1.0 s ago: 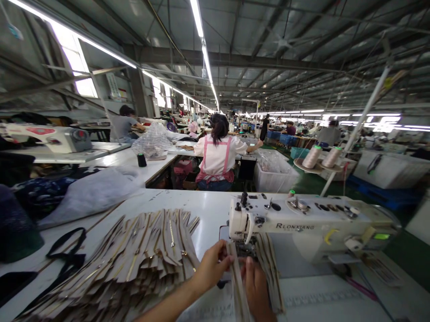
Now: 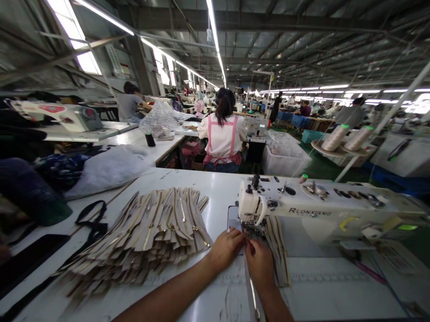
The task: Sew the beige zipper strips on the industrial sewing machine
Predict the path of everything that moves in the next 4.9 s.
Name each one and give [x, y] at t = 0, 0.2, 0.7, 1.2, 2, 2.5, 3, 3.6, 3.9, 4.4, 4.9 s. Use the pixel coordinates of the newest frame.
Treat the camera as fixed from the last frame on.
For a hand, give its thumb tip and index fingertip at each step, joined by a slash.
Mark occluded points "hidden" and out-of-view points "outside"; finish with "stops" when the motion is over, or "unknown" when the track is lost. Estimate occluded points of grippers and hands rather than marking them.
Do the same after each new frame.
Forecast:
beige zipper strip: [251, 288] [252, 291] [252, 292] [252, 293] [252, 292] [251, 291] [250, 289] [250, 290] [251, 290] [248, 277] [243, 257]
right hand: [250, 244]/[246, 240] [250, 243]/[246, 241] [250, 245]/[245, 242] [250, 245]/[245, 239] [249, 245]/[245, 238] [248, 243]/[245, 235] [248, 242]/[245, 234] [252, 260]/[248, 251] [252, 261]/[246, 254] [251, 254]/[245, 249] [248, 242]/[244, 235]

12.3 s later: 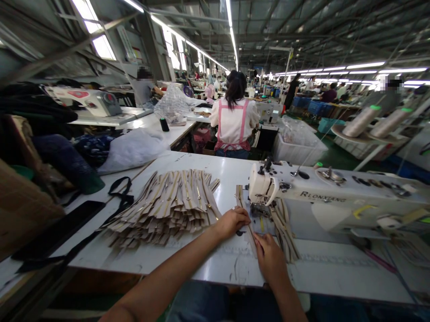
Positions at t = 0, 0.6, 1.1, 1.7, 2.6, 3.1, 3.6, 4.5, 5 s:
beige zipper strip: [250, 229] [249, 214] [251, 211] [250, 212] [251, 212] [253, 215] [254, 220] [253, 217] [251, 212]
left hand: [249, 222]/[253, 223] [249, 207]/[252, 209] [251, 204]/[251, 209] [250, 206]/[250, 209] [250, 208]/[251, 211] [251, 221]/[257, 218] [251, 223]/[257, 224] [251, 223]/[256, 221] [250, 220]/[254, 213]
right hand: [259, 240]/[253, 234] [256, 224]/[251, 219] [255, 222]/[253, 215] [256, 223]/[253, 217] [257, 224]/[253, 218] [257, 225]/[252, 221] [258, 233]/[254, 228] [258, 230]/[253, 226] [256, 224]/[252, 214]

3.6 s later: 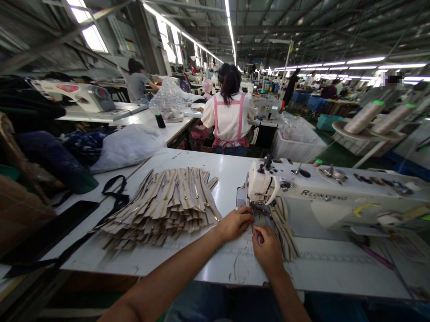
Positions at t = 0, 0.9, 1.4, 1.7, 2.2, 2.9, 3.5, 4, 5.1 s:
beige zipper strip: [253, 219] [252, 216] [250, 211] [250, 209] [250, 208] [245, 215] [247, 235] [259, 255] [258, 262]
left hand: [250, 222]/[256, 223] [251, 222]/[256, 220] [249, 219]/[254, 212] [248, 219]/[253, 207] [249, 219]/[252, 205] [248, 256]/[253, 246] [255, 244]/[255, 247] [258, 232]/[251, 240] [252, 221]/[257, 218]
right hand: [258, 232]/[253, 228] [257, 229]/[252, 225] [256, 223]/[251, 213] [255, 223]/[251, 214] [256, 223]/[252, 215] [262, 220]/[258, 217] [299, 231]/[296, 226] [263, 236]/[261, 227] [257, 222]/[253, 221]

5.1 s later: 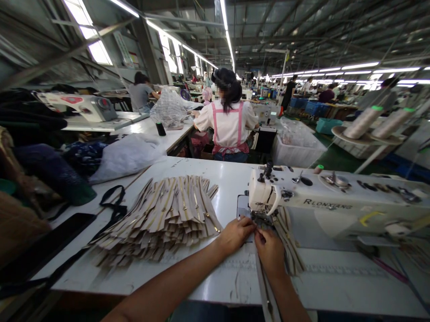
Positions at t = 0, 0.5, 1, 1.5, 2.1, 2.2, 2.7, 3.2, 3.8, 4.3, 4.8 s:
beige zipper strip: [262, 277] [262, 275] [261, 272] [259, 272] [258, 272] [258, 272] [258, 271] [255, 252] [252, 233] [251, 233] [240, 246]
left hand: [254, 232]/[259, 228] [254, 230]/[258, 228] [254, 226]/[256, 226] [253, 225]/[255, 226] [253, 226]/[258, 222] [254, 227]/[260, 225] [253, 227]/[260, 226] [250, 230]/[255, 230] [251, 229]/[255, 228] [250, 230]/[254, 228] [235, 225]/[241, 226]
right hand: [259, 232]/[255, 231] [258, 233]/[254, 231] [257, 230]/[253, 227] [257, 227]/[253, 225] [258, 230]/[254, 226] [258, 234]/[254, 228] [260, 246]/[255, 238] [259, 237]/[253, 232] [256, 230]/[254, 222] [256, 230]/[253, 222] [250, 235]/[247, 226]

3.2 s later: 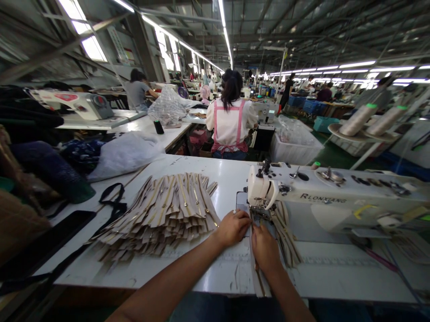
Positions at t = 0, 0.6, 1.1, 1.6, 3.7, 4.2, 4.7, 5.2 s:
beige zipper strip: [253, 246] [250, 228] [250, 228] [239, 240] hidden hidden hidden hidden
beige zipper strip: hidden hidden hidden hidden [240, 246] [239, 239] [236, 235] [242, 226]
left hand: [249, 225]/[254, 224] [249, 224]/[254, 223] [249, 225]/[253, 223] [234, 220]/[240, 220] [230, 236]/[236, 247] [240, 232]/[243, 236] [235, 204]/[235, 211] [238, 219]/[243, 219]
right hand: [258, 232]/[252, 227] [255, 225]/[253, 217] [254, 225]/[252, 217] [249, 229]/[246, 221] unknown

